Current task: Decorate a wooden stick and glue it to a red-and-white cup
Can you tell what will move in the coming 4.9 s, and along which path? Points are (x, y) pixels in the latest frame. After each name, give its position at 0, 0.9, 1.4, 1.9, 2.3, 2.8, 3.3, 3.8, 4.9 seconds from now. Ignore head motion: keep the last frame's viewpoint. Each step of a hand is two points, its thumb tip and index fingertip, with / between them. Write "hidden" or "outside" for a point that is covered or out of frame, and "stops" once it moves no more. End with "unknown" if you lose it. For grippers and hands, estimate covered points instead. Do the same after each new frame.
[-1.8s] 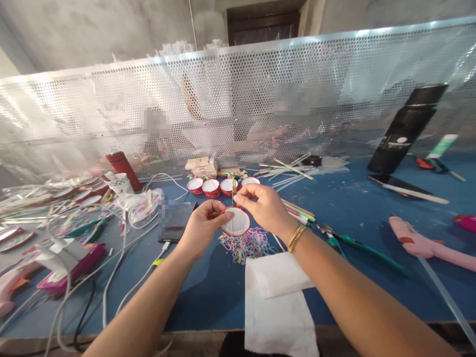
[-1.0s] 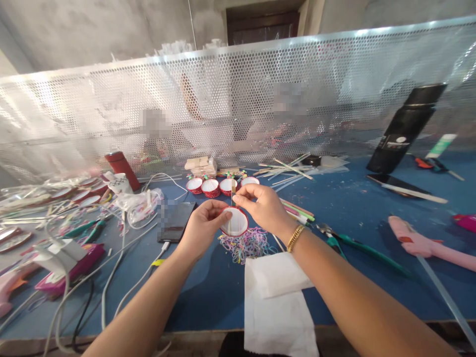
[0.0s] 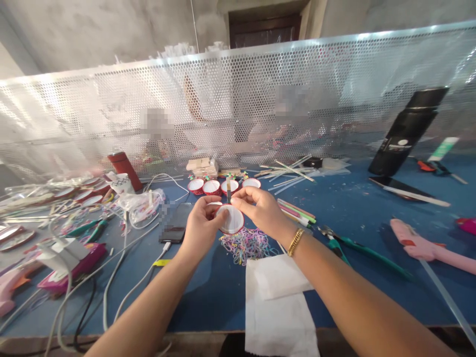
right hand: (231, 201)/(234, 203) (228, 212)/(232, 214) (231, 210)/(234, 212) (232, 209)/(235, 211) (232, 210)/(235, 211) (231, 210)/(234, 212) (231, 211)/(234, 212) (232, 200)/(235, 207) (232, 207)/(233, 210)

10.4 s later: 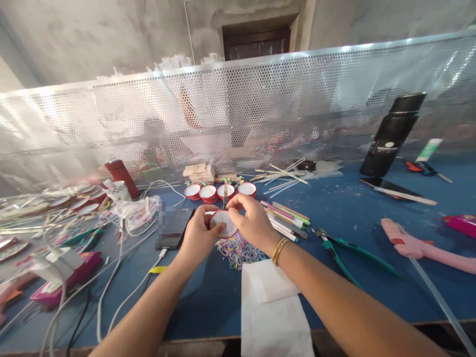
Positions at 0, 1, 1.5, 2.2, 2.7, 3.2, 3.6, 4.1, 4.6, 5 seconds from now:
decorated wooden stick: (225, 196) (227, 196) (229, 195) (221, 192) (218, 191) (214, 192) (215, 194) (214, 194) (213, 195) (210, 197)
left hand: (227, 224)/(218, 210) (230, 222)/(219, 209) (225, 220)/(223, 212) (220, 214)/(214, 207) (219, 214)/(214, 207) (213, 205)/(213, 205) (214, 205)/(212, 205) (211, 204)/(209, 204) (218, 208)/(210, 204) (220, 213)/(210, 205)
right hand: (232, 210)/(230, 210) (229, 216)/(228, 204) (230, 212)/(232, 200) (233, 207)/(231, 199) (233, 210)/(231, 205) (232, 211)/(230, 205) (232, 212)/(232, 205) (233, 212)/(231, 206) (232, 212)/(231, 206) (228, 215)/(229, 209)

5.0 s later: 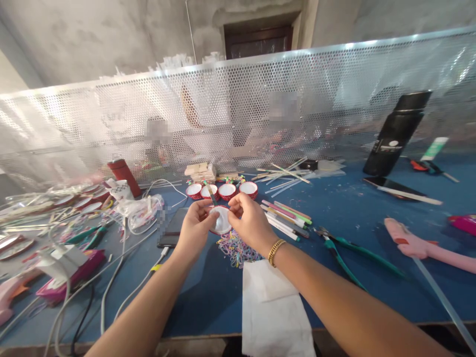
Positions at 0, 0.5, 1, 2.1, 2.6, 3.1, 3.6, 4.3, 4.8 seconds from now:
red-and-white cup: (221, 220) (220, 220) (220, 220) (220, 216) (222, 215) (221, 218) (220, 220) (218, 211) (228, 228)
decorated wooden stick: (212, 195) (213, 196) (213, 196) (216, 192) (218, 191) (215, 194) (212, 196) (216, 186) (229, 207)
left hand: (221, 211)/(212, 203) (221, 211)/(211, 203) (222, 211)/(210, 203) (216, 203)/(214, 205) (215, 202)/(215, 204) (224, 210)/(219, 210) (222, 210)/(217, 212) (217, 208)/(213, 214) (227, 223)/(220, 222)
right hand: (230, 214)/(230, 207) (229, 215)/(229, 208) (229, 214)/(230, 208) (234, 210)/(233, 203) (235, 208)/(235, 202) (233, 211)/(233, 204) (230, 213)/(230, 207) (238, 195)/(243, 193) (259, 181)/(262, 177)

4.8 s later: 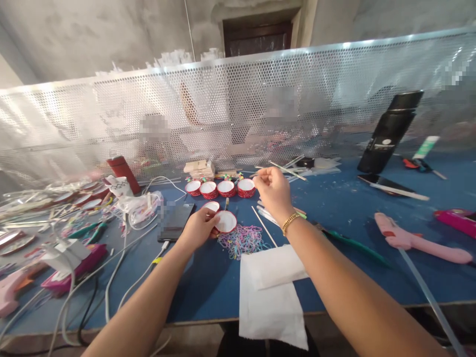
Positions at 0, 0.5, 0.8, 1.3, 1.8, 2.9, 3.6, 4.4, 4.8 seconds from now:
thin white stick: (264, 226) (264, 226) (264, 226) (247, 182) (256, 190) (255, 269) (230, 194) (222, 196) (225, 202)
green-handled pliers: (348, 241) (348, 241) (348, 241) (348, 241) (320, 238) (367, 208) (268, 211) (246, 221) (246, 222)
left hand: (225, 218)/(218, 218) (218, 214)/(215, 212) (217, 212)/(213, 212) (238, 190)/(239, 195) (257, 189)/(261, 195) (299, 290)/(283, 274) (231, 197)/(238, 199) (221, 197)/(229, 200) (226, 201)/(235, 202)
right hand: (255, 178)/(259, 174) (272, 165)/(273, 165) (265, 213)/(269, 215) (259, 202)/(260, 207) (311, 239)/(317, 227) (402, 219)/(359, 205) (262, 233)/(263, 210) (255, 245)/(251, 208) (254, 246)/(251, 210)

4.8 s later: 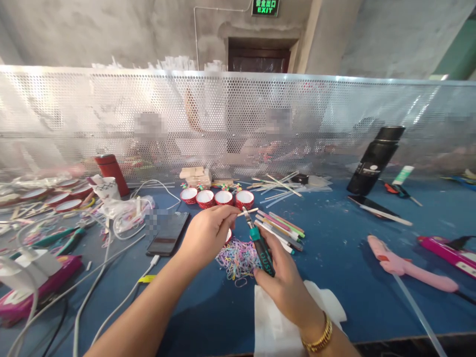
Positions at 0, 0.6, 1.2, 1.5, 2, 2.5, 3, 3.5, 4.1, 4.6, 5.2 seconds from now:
left hand: (232, 215)/(240, 217) (239, 219)/(241, 219) stops
right hand: (258, 266)/(256, 226) (256, 266)/(255, 231) (257, 267)/(252, 238) (257, 267)/(252, 237) (259, 271)/(255, 233) (259, 269)/(255, 233) (256, 267)/(254, 235) (258, 269)/(257, 232) (257, 268)/(257, 232) (257, 270)/(257, 233) (255, 266)/(253, 235)

